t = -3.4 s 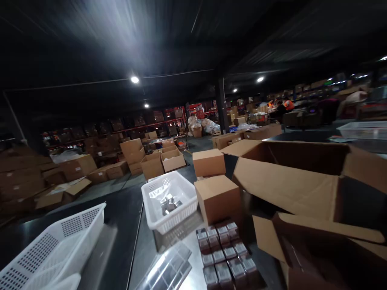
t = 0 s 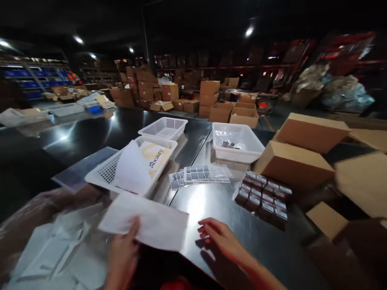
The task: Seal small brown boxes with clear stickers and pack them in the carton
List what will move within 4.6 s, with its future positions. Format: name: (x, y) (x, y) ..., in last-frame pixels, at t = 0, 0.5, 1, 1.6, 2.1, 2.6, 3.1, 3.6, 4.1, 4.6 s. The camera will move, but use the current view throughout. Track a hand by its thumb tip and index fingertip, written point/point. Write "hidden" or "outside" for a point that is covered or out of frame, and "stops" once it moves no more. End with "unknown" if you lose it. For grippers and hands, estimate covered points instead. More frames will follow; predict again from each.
glossy sticker sheet: (207, 173) (204, 175) (207, 179) (218, 214) (224, 204) (205, 208) (206, 205) (211, 205) stops
small brown box: hidden hidden hidden hidden hidden hidden hidden (236, 192) (238, 207) (246, 208)
square glossy sticker: hidden hidden hidden hidden hidden (234, 217) (249, 156) (251, 175) (242, 204) (269, 224)
right hand: (204, 223)/(198, 226) (202, 182)/(200, 176) (198, 191)/(197, 191) (253, 225)/(256, 212) (246, 207)/(245, 205) (237, 215)/(235, 211) (255, 176)/(247, 161) (241, 199)/(253, 179) (248, 219)/(243, 217) (272, 238)/(277, 230)

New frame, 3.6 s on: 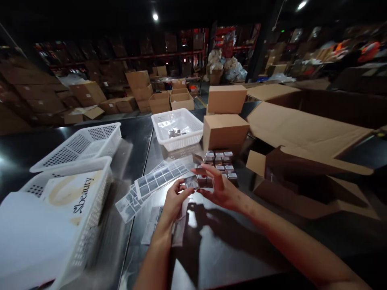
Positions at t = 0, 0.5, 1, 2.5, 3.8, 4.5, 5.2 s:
glossy sticker sheet: (158, 226) (158, 226) (158, 226) (158, 226) (180, 231) (189, 237) (189, 237)
small brown box: (192, 184) (199, 199) (206, 192) (210, 199) (190, 184) (201, 196) (209, 202)
square glossy sticker: (198, 160) (200, 195) (226, 205) (213, 200) hidden hidden hidden
square glossy sticker: hidden hidden hidden hidden hidden (223, 206) (214, 206)
left hand: (193, 186)/(189, 180) (206, 198)/(200, 189) (205, 201)/(198, 184) (204, 206)/(203, 189) (190, 191)/(182, 181) (203, 206)/(193, 186) (209, 212)/(204, 192)
right hand: (198, 189)/(199, 164) (210, 207)/(205, 210) (233, 218)/(234, 208) (214, 195)/(221, 179) (204, 220)/(198, 212) (229, 204)/(232, 200) (218, 198)/(225, 180)

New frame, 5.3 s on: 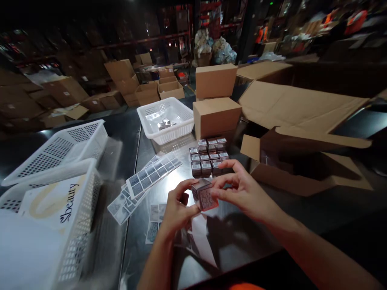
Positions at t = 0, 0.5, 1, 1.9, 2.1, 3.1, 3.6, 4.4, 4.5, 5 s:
glossy sticker sheet: (182, 234) (182, 234) (182, 234) (182, 234) (182, 234) (184, 218) (197, 223) (197, 223) (197, 223) (190, 213)
small brown box: (203, 194) (203, 195) (204, 194) (204, 194) (204, 194) (184, 178) (248, 184) hidden hidden hidden
left hand: (204, 203)/(197, 183) (203, 202)/(198, 183) (203, 203)/(198, 183) (203, 203)/(198, 183) (206, 202)/(198, 182) (188, 184)/(175, 173) (210, 211)/(203, 185) (205, 200)/(205, 192) (201, 197)/(201, 189) (185, 185)/(186, 179)
right hand: (211, 190)/(218, 169) (211, 191)/(219, 171) (211, 189)/(220, 170) (210, 189)/(219, 170) (207, 188)/(222, 169) (199, 207)/(198, 190) (246, 191)/(240, 168) unknown

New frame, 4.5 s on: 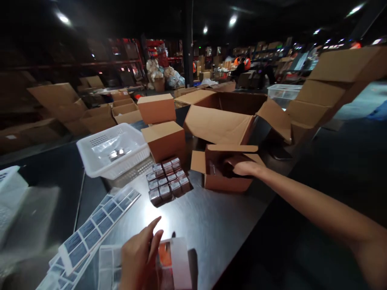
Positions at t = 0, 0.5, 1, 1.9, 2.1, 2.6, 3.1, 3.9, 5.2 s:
glossy sticker sheet: (154, 265) (147, 257) (144, 262) outside outside outside outside outside (133, 270)
small brown box: hidden hidden hidden (155, 222) (156, 229) (162, 230) (162, 230) (162, 230) (128, 219)
square glossy sticker: hidden hidden hidden (156, 206) (160, 223) (160, 232) (160, 231) (161, 232) hidden
left hand: (158, 229)/(159, 219) (139, 222)/(143, 213) (134, 219)/(136, 223) (158, 234)/(149, 210) (163, 238)/(155, 214) (165, 243)/(160, 216) (165, 241)/(159, 216) (165, 241)/(159, 217) (134, 219)/(119, 217)
right hand: (232, 168)/(225, 166) (158, 238)/(151, 226) (152, 218)/(151, 213) (163, 224)/(161, 211) (166, 214)/(165, 205) (160, 226)/(167, 200) (159, 225)/(167, 200) (160, 224)/(168, 198) (160, 250)/(154, 242)

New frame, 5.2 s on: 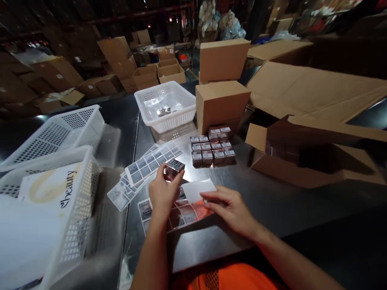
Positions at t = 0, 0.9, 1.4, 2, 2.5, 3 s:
glossy sticker sheet: (180, 207) (185, 203) (205, 236) stops
small brown box: (174, 168) (177, 167) (192, 170) (205, 181) stops
left hand: (180, 170)/(167, 164) (183, 172)/(171, 161) (195, 182)/(183, 164) (204, 193)/(196, 171) stops
right hand: (204, 204)/(199, 195) (212, 214)/(206, 215) (255, 228)/(255, 229) (216, 178)/(225, 163) stops

